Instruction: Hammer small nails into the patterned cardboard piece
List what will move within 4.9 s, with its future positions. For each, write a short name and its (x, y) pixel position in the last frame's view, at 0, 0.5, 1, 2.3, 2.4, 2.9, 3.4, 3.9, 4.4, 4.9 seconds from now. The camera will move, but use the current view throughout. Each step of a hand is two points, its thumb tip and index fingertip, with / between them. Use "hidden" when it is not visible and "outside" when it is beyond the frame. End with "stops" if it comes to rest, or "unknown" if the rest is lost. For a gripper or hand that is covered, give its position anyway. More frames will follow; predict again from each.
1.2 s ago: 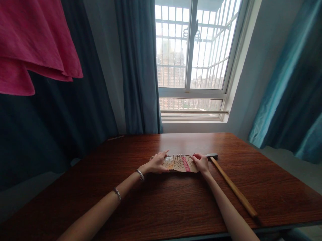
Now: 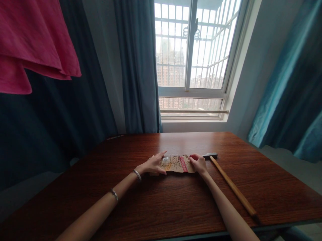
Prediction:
left hand: (165, 175)/(167, 151) (165, 175)/(167, 153) (166, 176)/(168, 153) (170, 174)/(172, 157) (171, 173)/(172, 157) (171, 173)/(172, 158) (171, 173)/(172, 158) (175, 165)/(173, 157) (176, 162)/(175, 158) (176, 163)/(175, 159)
right hand: (191, 157)/(189, 157) (188, 156)/(187, 156) (185, 157)/(184, 157) stops

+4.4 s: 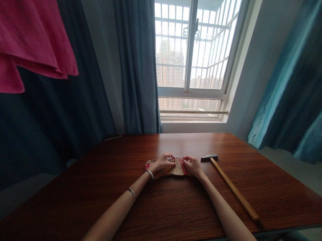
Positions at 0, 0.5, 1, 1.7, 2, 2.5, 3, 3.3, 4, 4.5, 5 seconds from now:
wooden-handled hammer: (229, 183) (229, 183) (229, 183) (229, 183) (229, 183) (229, 183) (229, 183) (229, 183) (230, 183) (226, 178) (215, 175)
left hand: (176, 164)/(175, 160) (176, 165)/(175, 161) (175, 164)/(175, 161) (175, 164)/(175, 157) (175, 164)/(174, 158) (178, 161)/(177, 151) (184, 160)/(183, 158) (184, 160)/(183, 158) stops
right hand: (185, 160)/(183, 161) (185, 160)/(183, 162) (185, 160)/(183, 161) (184, 160)/(182, 161) (184, 160)/(182, 161) (184, 161)/(182, 161) (184, 161)/(182, 161) (184, 161)/(182, 161) (217, 169)/(218, 164) (216, 167)/(216, 165) (199, 160)/(195, 158)

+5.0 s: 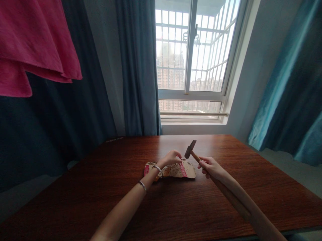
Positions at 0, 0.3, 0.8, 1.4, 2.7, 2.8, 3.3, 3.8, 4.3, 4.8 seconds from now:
wooden-handled hammer: (214, 176) (210, 177) (208, 177) (208, 179) stops
left hand: (182, 161)/(182, 159) (182, 161)/(183, 159) (184, 155)/(184, 154) (184, 156)/(184, 154) (176, 164)/(176, 162) (177, 164)/(178, 162) (176, 164)/(176, 162) (186, 157)/(186, 156) (186, 163)/(184, 163) (185, 163)/(183, 164)
right hand: (199, 162)/(195, 160) (195, 162)/(190, 159) (195, 162)/(190, 158) (193, 163)/(189, 161) (194, 162)/(189, 159) (193, 163)/(188, 160) (193, 163)/(188, 158) (193, 163)/(188, 159) stops

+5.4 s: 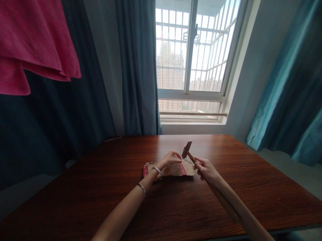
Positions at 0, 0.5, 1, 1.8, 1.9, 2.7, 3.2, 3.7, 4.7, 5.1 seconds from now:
wooden-handled hammer: (207, 179) (211, 181) (211, 182) (206, 180) (205, 180) (198, 178) (192, 179) (189, 175) stops
left hand: (182, 161)/(181, 159) (168, 162)/(168, 155) (171, 162)/(171, 160) (171, 162)/(171, 161) (171, 162)/(171, 161) (170, 162)/(170, 162) stops
right hand: (195, 163)/(190, 158) (198, 164)/(195, 159) (198, 165)/(194, 160) (194, 163)/(191, 158) (193, 164)/(191, 158) (192, 162)/(191, 161) (180, 163)/(176, 161) (178, 162)/(173, 160) stops

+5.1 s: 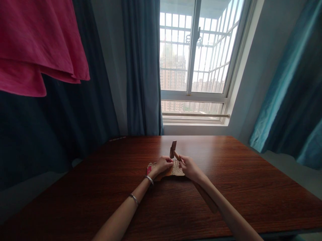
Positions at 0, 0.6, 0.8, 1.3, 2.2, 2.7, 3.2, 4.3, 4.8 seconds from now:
wooden-handled hammer: (191, 176) (194, 172) (194, 172) (193, 173) (189, 174) (190, 175) (190, 175) (205, 180) (204, 180)
right hand: (181, 163)/(176, 162) (183, 158)/(178, 155) (185, 158)/(180, 154) (183, 160)/(178, 158) (179, 162)/(174, 160) (179, 162)/(174, 161) (179, 161)/(175, 160) (193, 163)/(190, 156) (193, 164)/(189, 156)

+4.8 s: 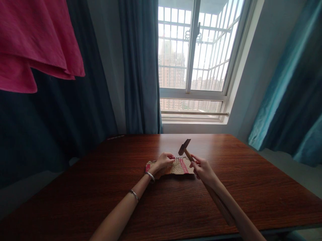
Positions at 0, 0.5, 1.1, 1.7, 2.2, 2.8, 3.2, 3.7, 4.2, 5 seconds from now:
wooden-handled hammer: (203, 179) (199, 177) (194, 174) (195, 177) (195, 175) (197, 175) (204, 177) (204, 178) (201, 176) (197, 173)
right hand: (193, 162)/(188, 155) (188, 162)/(184, 157) (182, 160)/(177, 159) (183, 162)/(177, 159) (183, 160)/(178, 157) (187, 161)/(181, 157) (194, 162)/(188, 156) (194, 163)/(189, 155) (190, 161)/(185, 155) (187, 159)/(180, 157)

